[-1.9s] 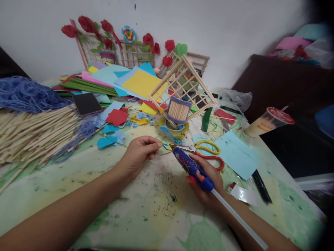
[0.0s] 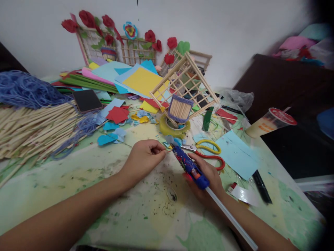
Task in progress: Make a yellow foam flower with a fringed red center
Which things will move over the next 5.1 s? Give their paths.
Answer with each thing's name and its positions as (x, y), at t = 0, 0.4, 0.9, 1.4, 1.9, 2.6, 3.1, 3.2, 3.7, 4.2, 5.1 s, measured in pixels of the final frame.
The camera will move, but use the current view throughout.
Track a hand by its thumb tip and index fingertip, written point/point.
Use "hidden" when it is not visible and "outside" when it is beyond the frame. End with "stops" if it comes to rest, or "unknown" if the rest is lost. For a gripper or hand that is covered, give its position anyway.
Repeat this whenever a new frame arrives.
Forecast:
blue hot glue gun: (190, 167) (190, 166) (190, 167) (190, 167) (190, 167) (195, 162) (215, 144) (215, 145) (214, 149) stops
blue and yellow flower with red center on a wire stem: (173, 140) (172, 138) (172, 138) (172, 139) (173, 140) (166, 129) (159, 121) (157, 124) (149, 124) (154, 118) (170, 134)
left hand: (165, 153)/(167, 154) (164, 150)/(165, 151) (166, 150)/(165, 151) (164, 151)/(165, 152) (162, 152)/(165, 153) (162, 139)/(161, 140) (159, 132)/(155, 126) (159, 133)/(156, 123) (154, 128)/(150, 122) (158, 130)/(153, 131) (170, 147)/(168, 146)
right hand: (188, 172)/(187, 153) (188, 172)/(188, 153) (187, 172)/(188, 153) (188, 172)/(188, 153) (188, 172)/(188, 153) (190, 167)/(194, 147) (210, 148)/(228, 132) (212, 149)/(227, 133) (230, 145)/(232, 144) (180, 151)/(177, 152) (177, 156)/(171, 143)

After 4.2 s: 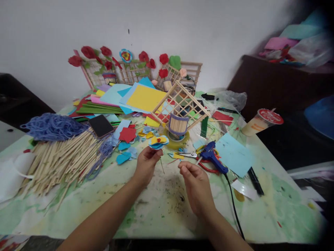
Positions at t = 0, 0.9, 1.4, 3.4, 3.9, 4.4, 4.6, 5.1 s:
blue and yellow flower with red center on a wire stem: (158, 142) (172, 151) (172, 152) (140, 131) (144, 133) (168, 149) (172, 152) (142, 127)
left hand: (163, 151)/(159, 151) (174, 162)/(172, 160) (173, 162)/(172, 162) (143, 140)/(144, 140) (148, 142)/(150, 143) (167, 156)/(166, 163) (170, 161)/(170, 167) (145, 138)/(146, 138)
right hand: (181, 166)/(180, 166) (179, 169)/(174, 160) (175, 173)/(171, 160) unknown

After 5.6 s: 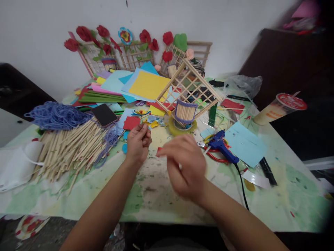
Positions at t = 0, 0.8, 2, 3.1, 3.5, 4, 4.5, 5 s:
blue and yellow flower with red center on a wire stem: (141, 113) (163, 122) (189, 124) (188, 123) (189, 125) (191, 126) (188, 126) (188, 126)
left hand: (149, 125)/(147, 129) (162, 137)/(168, 130) (180, 147)/(179, 150) (178, 147)/(176, 148) stops

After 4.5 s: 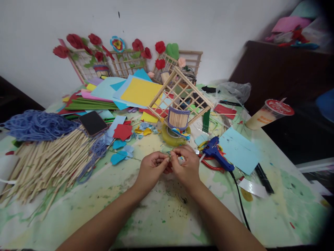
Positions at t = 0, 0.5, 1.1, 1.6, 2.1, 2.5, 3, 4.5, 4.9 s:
blue and yellow flower with red center on a wire stem: (181, 134) (181, 134) (177, 133) (180, 133) (176, 132) (179, 133) (168, 132) (174, 128) (171, 128)
left hand: (173, 159)/(170, 162) (172, 158)/(168, 160) (171, 159)/(167, 162) (172, 157)/(171, 160) (173, 160)/(170, 161) (172, 160)/(168, 158) (178, 169)/(172, 168) (172, 162)/(168, 164) (173, 163)/(169, 165)

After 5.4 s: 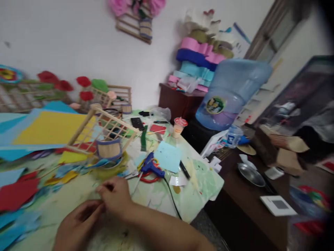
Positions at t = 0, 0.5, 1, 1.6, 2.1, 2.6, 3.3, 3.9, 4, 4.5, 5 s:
blue and yellow flower with red center on a wire stem: (103, 163) (101, 165) (96, 166) (94, 168) (96, 166) (96, 167) (98, 168) (100, 167) (100, 167) (97, 166) (98, 165)
right hand: (98, 189)/(96, 195) (98, 188)/(96, 193) (95, 189)/(95, 196) (95, 190)/(95, 195) (99, 183)/(97, 188) (96, 188)/(98, 188) (101, 181)/(100, 185) (102, 182)/(102, 185) (102, 182)/(102, 185) (98, 186)/(98, 188) (96, 188)/(98, 190)

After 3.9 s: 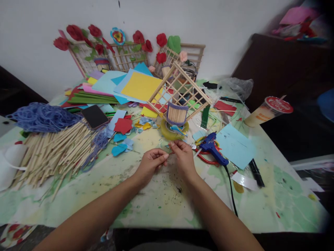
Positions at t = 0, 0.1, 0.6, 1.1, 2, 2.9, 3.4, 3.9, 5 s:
blue and yellow flower with red center on a wire stem: (176, 129) (176, 129) (175, 127) (174, 127) (170, 127) (140, 122) stops
narrow light green paper strip: hidden hidden hidden hidden hidden hidden hidden (207, 172) (176, 168)
left hand: (169, 155)/(167, 157) (169, 154)/(167, 157) (167, 152)/(165, 155) (168, 153)/(166, 153) (165, 152)/(161, 151) (152, 140)/(149, 140) unknown
right hand: (171, 142)/(170, 145) (171, 143)/(170, 145) (168, 145)/(167, 146) (167, 145)/(167, 147) (170, 146)/(169, 148) (229, 113)/(227, 113) (249, 140)/(246, 148) (209, 154)/(211, 159) (212, 157)/(217, 151)

